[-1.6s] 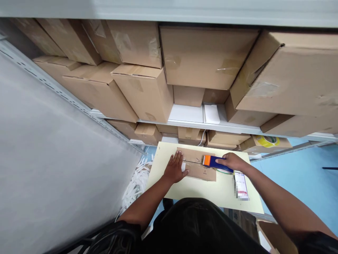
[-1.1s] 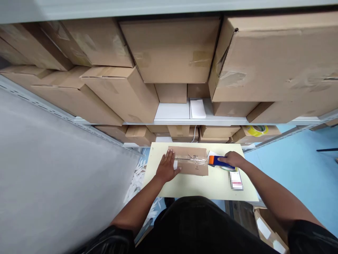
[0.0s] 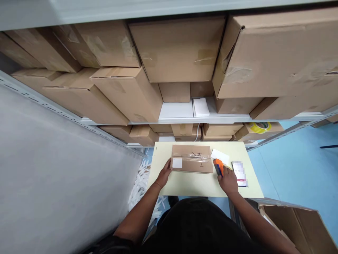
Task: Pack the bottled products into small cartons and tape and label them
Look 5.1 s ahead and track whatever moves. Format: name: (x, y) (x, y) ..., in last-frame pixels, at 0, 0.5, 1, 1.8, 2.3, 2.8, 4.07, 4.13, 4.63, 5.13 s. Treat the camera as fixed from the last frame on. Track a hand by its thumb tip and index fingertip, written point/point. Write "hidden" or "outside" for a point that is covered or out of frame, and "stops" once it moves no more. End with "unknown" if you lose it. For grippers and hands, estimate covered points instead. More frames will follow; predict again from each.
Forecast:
blue and orange tape dispenser: (220, 168) (223, 170) (223, 170) (223, 169) (209, 209) (224, 215) (215, 197) (214, 196) (210, 196) (208, 201)
left hand: (172, 168)/(171, 157) (176, 171)/(174, 164) (175, 166)/(174, 164) (177, 191)/(179, 187) (206, 191)/(203, 193) (219, 206)/(213, 206) (215, 175)/(215, 171) (214, 175)/(214, 171) (211, 173)/(213, 169) (165, 173)/(179, 162)
right hand: (219, 176)/(221, 167) (207, 173)/(207, 170) (206, 168)/(207, 171) (225, 178)/(224, 177) (215, 224)/(214, 221) (226, 215)/(233, 224) (222, 189)/(215, 194) (220, 188)/(213, 193) (215, 188)/(208, 191) (214, 192)/(207, 197)

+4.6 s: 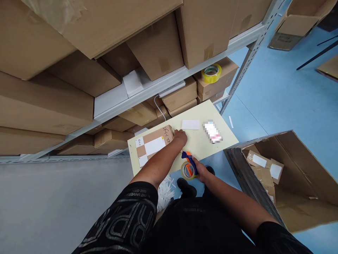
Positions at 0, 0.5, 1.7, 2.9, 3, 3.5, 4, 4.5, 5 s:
small brown carton with white stickers: (154, 145) (159, 146) (154, 153) (146, 151) (145, 151) (151, 150) (152, 152) (153, 154) (149, 149)
blue and orange tape dispenser: (189, 166) (187, 171) (187, 162) (182, 150) (188, 158) (183, 165) (176, 140) (183, 153) (182, 182)
left hand: (184, 145)/(186, 141) (134, 168)/(147, 151) (168, 173)/(162, 154) (159, 170)/(158, 150) (160, 168)/(158, 149) (174, 158)/(164, 145) (156, 176)/(156, 159) (159, 175)/(156, 158) (165, 163)/(155, 151)
right hand: (192, 156)/(188, 162) (191, 161)/(186, 168) (189, 154)/(185, 162) (183, 141)/(181, 147) (189, 150)/(185, 156) (187, 156)/(180, 159) (176, 132)/(177, 138) (186, 144)/(182, 151) (187, 171)/(181, 177)

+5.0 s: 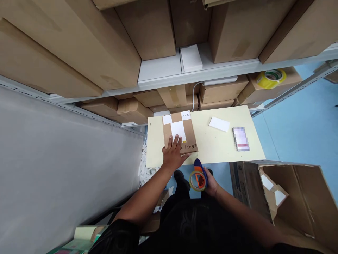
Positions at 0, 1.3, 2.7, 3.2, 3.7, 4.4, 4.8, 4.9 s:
blue and orange tape dispenser: (199, 176) (209, 174) (201, 176) (208, 172) (209, 174) (202, 177) (190, 183) (185, 186)
left hand: (189, 153)/(181, 138) (182, 153)/(171, 135) (192, 158)/(184, 138) unknown
right hand: (203, 168)/(196, 172) (210, 164)/(203, 168) (203, 163)/(199, 170) (204, 158)/(208, 166) (203, 156)/(205, 163) (201, 157)/(203, 165) unknown

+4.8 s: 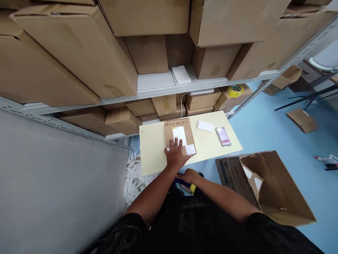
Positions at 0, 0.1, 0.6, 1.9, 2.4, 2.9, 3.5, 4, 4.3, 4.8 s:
blue and orange tape dispenser: (193, 174) (189, 177) (207, 152) (211, 146) (211, 146) (211, 146) (211, 146) (210, 141) (218, 135) (216, 136)
left hand: (191, 154)/(181, 139) (190, 154)/(180, 139) (180, 155)/(178, 142) (161, 144)/(161, 146) unknown

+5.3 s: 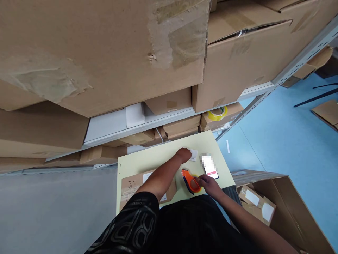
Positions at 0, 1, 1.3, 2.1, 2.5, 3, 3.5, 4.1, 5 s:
white shipping label: (192, 155) (191, 154) (192, 155) (205, 157) (212, 170) (179, 175) (110, 219) (86, 242) outside
left hand: (187, 157)/(188, 157) (190, 150)/(195, 146) (195, 151)/(190, 142) (195, 160)/(197, 151) (197, 162)/(197, 155) (159, 174)/(162, 173) (66, 248)/(85, 234) outside outside
right hand: (198, 179)/(197, 181) (198, 165)/(198, 165) (204, 155)/(202, 158) (210, 158)/(211, 163) (219, 173)/(220, 180) (192, 186)/(185, 180) outside/(113, 234) outside/(90, 246) outside

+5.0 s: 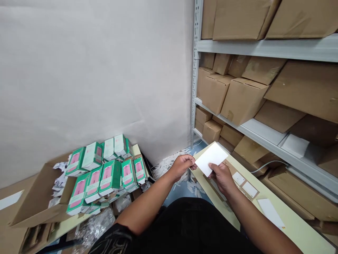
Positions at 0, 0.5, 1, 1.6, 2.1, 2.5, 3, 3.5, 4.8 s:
white shipping label: (211, 159) (169, 160) (144, 163) (167, 163) (182, 167) (205, 171) (226, 158) (235, 151) (238, 155)
left hand: (197, 161)/(195, 164) (154, 164)/(156, 167) (127, 168)/(131, 171) (153, 165)/(155, 167) (181, 161)/(181, 163) (205, 165)/(204, 167) (224, 166)/(222, 166) (223, 147)/(219, 147) (230, 162)/(225, 166)
right hand: (208, 163)/(208, 164) (167, 164)/(169, 166) (142, 167)/(146, 169) (164, 167)/(166, 169) (187, 167)/(188, 164) (207, 166)/(204, 169) (226, 169)/(222, 167) (231, 165)/(227, 170) (255, 165)/(240, 164)

